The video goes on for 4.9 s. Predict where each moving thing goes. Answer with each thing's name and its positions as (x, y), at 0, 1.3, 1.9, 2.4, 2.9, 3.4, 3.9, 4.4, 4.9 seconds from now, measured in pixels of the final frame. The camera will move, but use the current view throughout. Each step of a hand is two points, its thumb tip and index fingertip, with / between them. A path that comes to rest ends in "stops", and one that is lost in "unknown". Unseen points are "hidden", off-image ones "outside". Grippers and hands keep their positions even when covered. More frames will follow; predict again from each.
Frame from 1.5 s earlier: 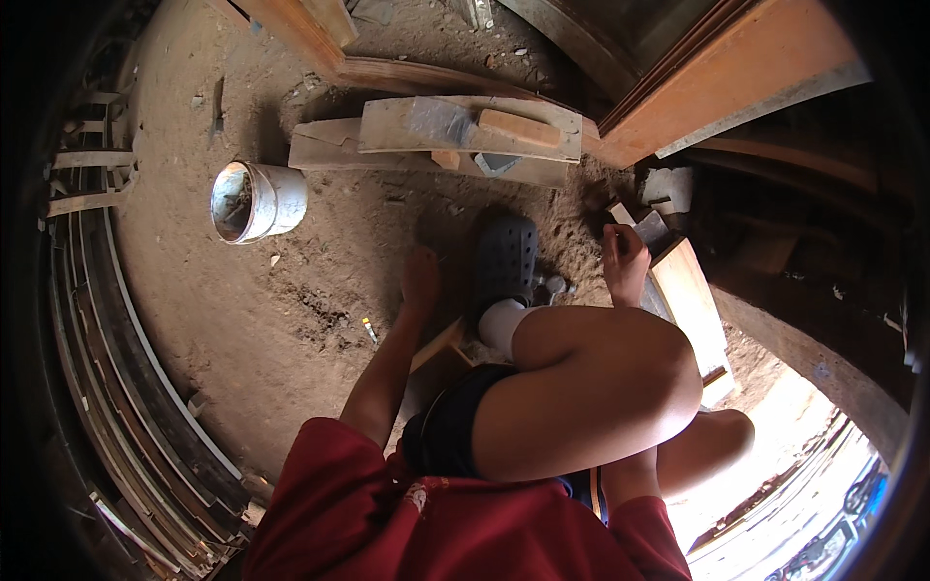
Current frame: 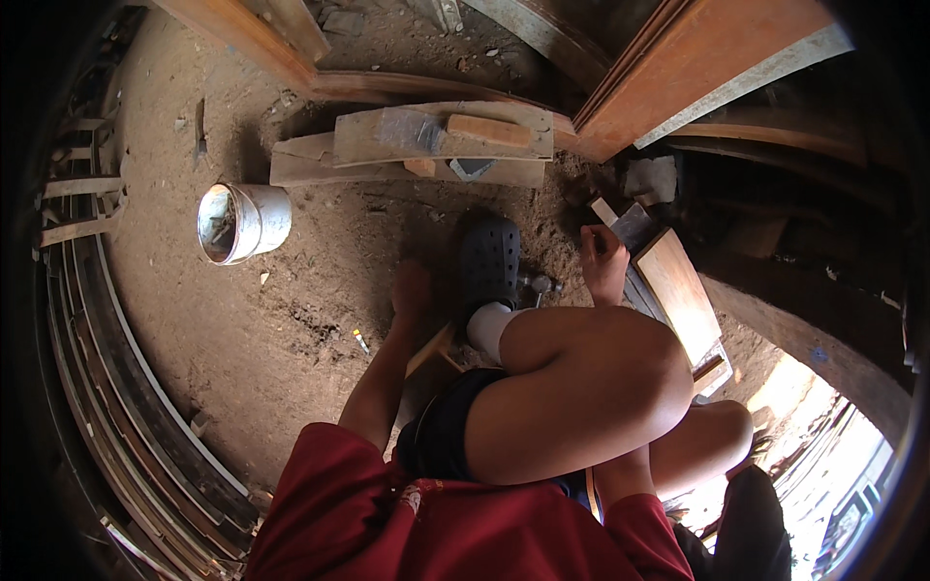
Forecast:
ball-peen hammer with black handle: (539, 290) (539, 290) (539, 290) (526, 326) (541, 325) (571, 320) (724, 395) (732, 444) (689, 409)
left hand: (421, 275)/(417, 268) (406, 127)/(402, 121) (409, 188)/(405, 194) (364, 322)/(357, 319) (371, 308)/(364, 302) (404, 280)/(396, 268) (435, 269)/(428, 254) (516, 255)/(512, 234) (600, 260)/(643, 211)
right hand: (586, 230)/(588, 232) (585, 234)/(587, 231) (575, 275)/(576, 279) (510, 324)/(519, 322) (535, 316)/(540, 313) (552, 301)/(546, 302) (689, 356)/(683, 346) (713, 429)/(711, 436) (662, 398)/(660, 403)

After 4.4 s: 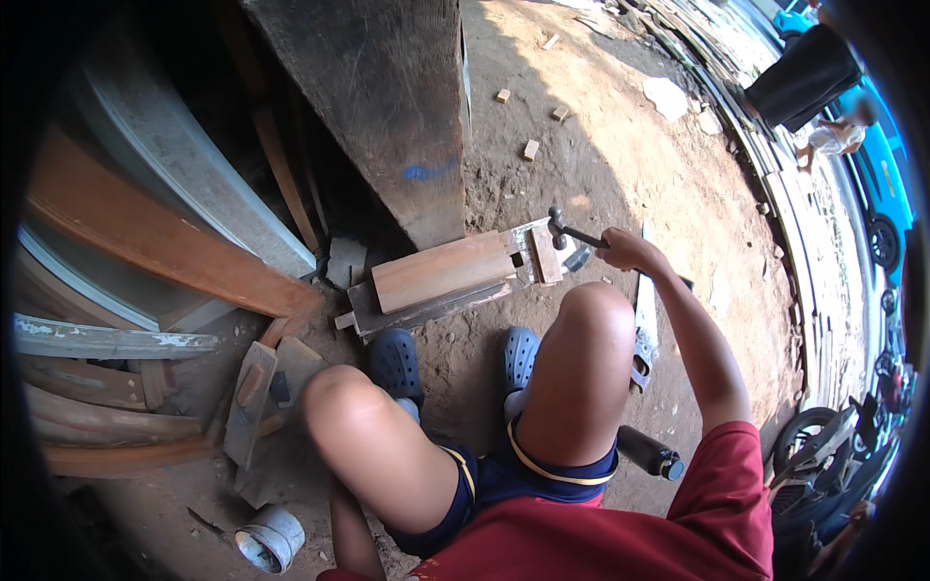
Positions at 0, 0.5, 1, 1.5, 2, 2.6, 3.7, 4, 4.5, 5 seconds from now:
ball-peen hammer with black handle: (600, 244) (574, 274) (571, 274) (573, 273) (554, 257) stops
short light-brown wooden plank: (443, 270) (443, 270) (441, 269) (446, 269) (439, 267) (435, 264) (415, 275) (422, 259) (454, 240) (452, 257)
left hand: (363, 395)/(351, 389) (390, 332)/(362, 282) (400, 318)/(375, 262) (398, 314)/(379, 261) (392, 309)/(370, 259) (390, 304)/(366, 261) (411, 288)/(397, 264) (415, 273)/(399, 238) (433, 257)/(426, 229) (420, 284)/(412, 253)
right hand: (596, 254)/(610, 255) (568, 294)/(576, 296) (567, 300)/(574, 300) (566, 305)/(575, 300) (511, 258)/(523, 238) (502, 256)/(496, 234) (478, 277)/(474, 234) (459, 271)/(459, 241) (485, 252)/(488, 227) (505, 249)/(509, 221)

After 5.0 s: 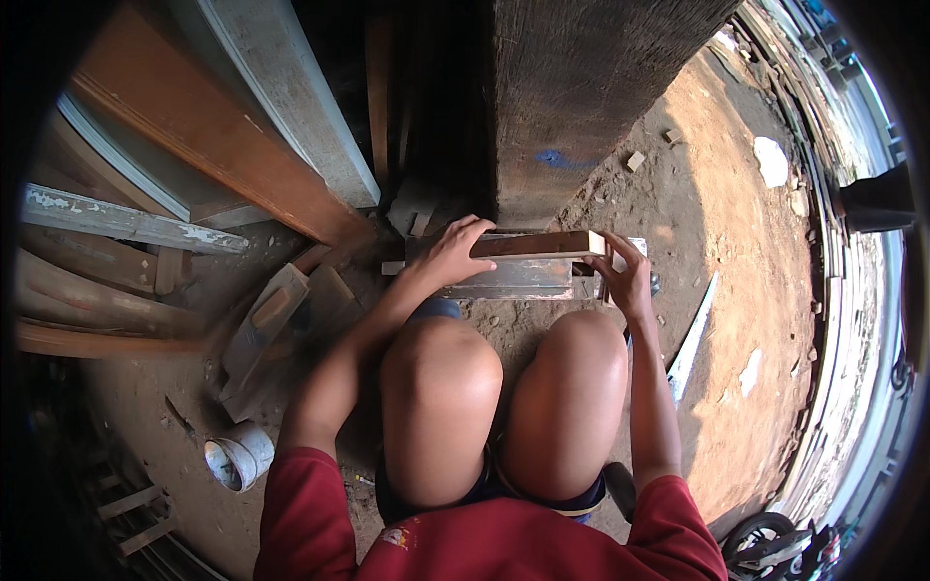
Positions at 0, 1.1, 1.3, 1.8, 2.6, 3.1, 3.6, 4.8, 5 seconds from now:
short light-brown wooden plank: (532, 245) (509, 245) (505, 242) stops
small flat wood piece: hidden hidden hidden hidden hidden (561, 257) (491, 269) hidden hidden
left hand: (488, 261)/(491, 226) (454, 248)/(456, 225) (453, 244)/(454, 221) (454, 245)/(455, 222) (454, 246)/(456, 222) (462, 237)/(460, 206) (480, 280)/(480, 256) (367, 307)/(366, 302) (337, 322)/(338, 316)
right hand: (589, 259)/(603, 232) (608, 256)/(610, 247) (590, 279)/(593, 272) (575, 286)/(572, 282) (576, 274)/(574, 275) (579, 263)/(580, 261) (517, 272)/(510, 265) (626, 371)/(629, 366) (634, 383)/(644, 379)

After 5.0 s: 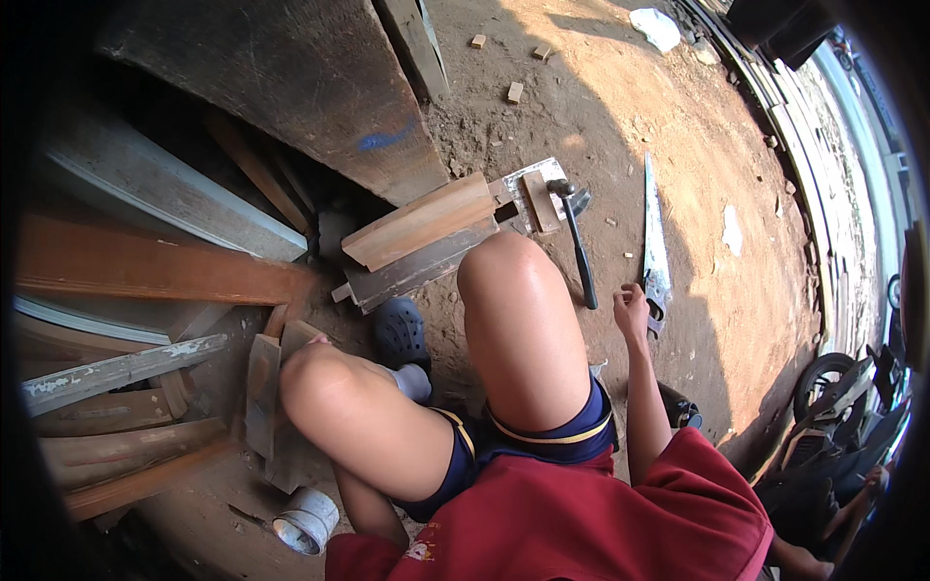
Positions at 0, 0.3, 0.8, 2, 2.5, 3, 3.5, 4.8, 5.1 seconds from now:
hand saw: (655, 257) (662, 261) (652, 250) (609, 73) (577, 119) (586, 130) (601, 158) (501, 236) (492, 237)
left hand: (319, 362)/(320, 357) (271, 409)/(270, 402) (365, 501)/(377, 509) (434, 503)/(393, 487) (347, 422)/(349, 432) (305, 377)/(290, 367) (259, 286)/(264, 279) (387, 234)/(375, 223) (384, 237)/(371, 229)
right hand: (618, 294)/(627, 286) (646, 320)/(651, 319) (640, 314)/(648, 304) (631, 129)/(628, 120) (589, 164)/(595, 155) (595, 179)/(594, 168) (617, 202)/(613, 199) (525, 297)/(545, 302) (513, 301)/(535, 306)

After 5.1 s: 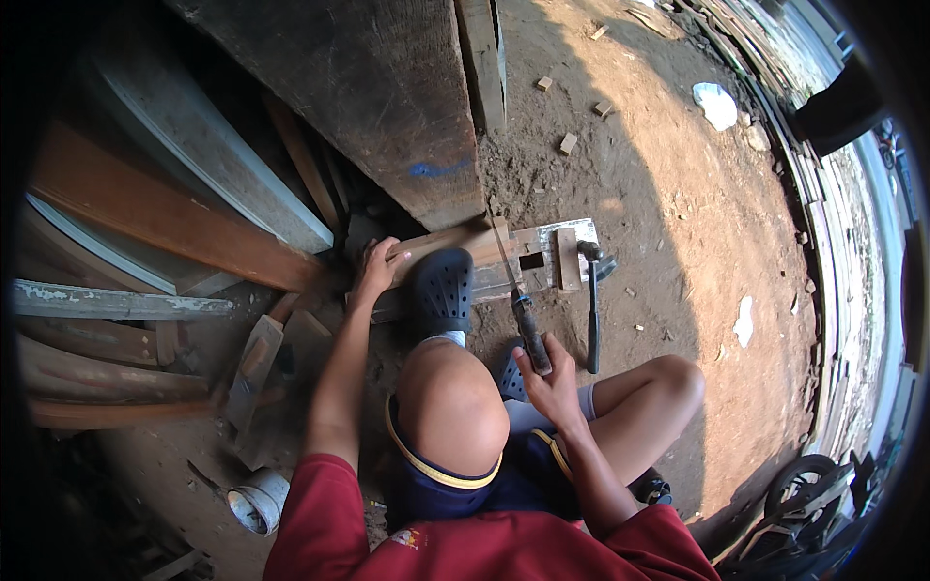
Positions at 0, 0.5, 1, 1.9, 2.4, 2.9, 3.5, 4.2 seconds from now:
left hand: (408, 255)/(397, 243) (408, 254)/(398, 240) (408, 253)/(398, 239) (268, 167)/(278, 135) (228, 16)/(244, 9) unknown
right hand: (519, 350)/(538, 360) (516, 349)/(535, 362) (516, 346)/(532, 356) (518, 355)/(539, 370) (523, 356)/(536, 366) (523, 360)/(535, 368) (512, 313)/(522, 317) (521, 319)/(525, 323)

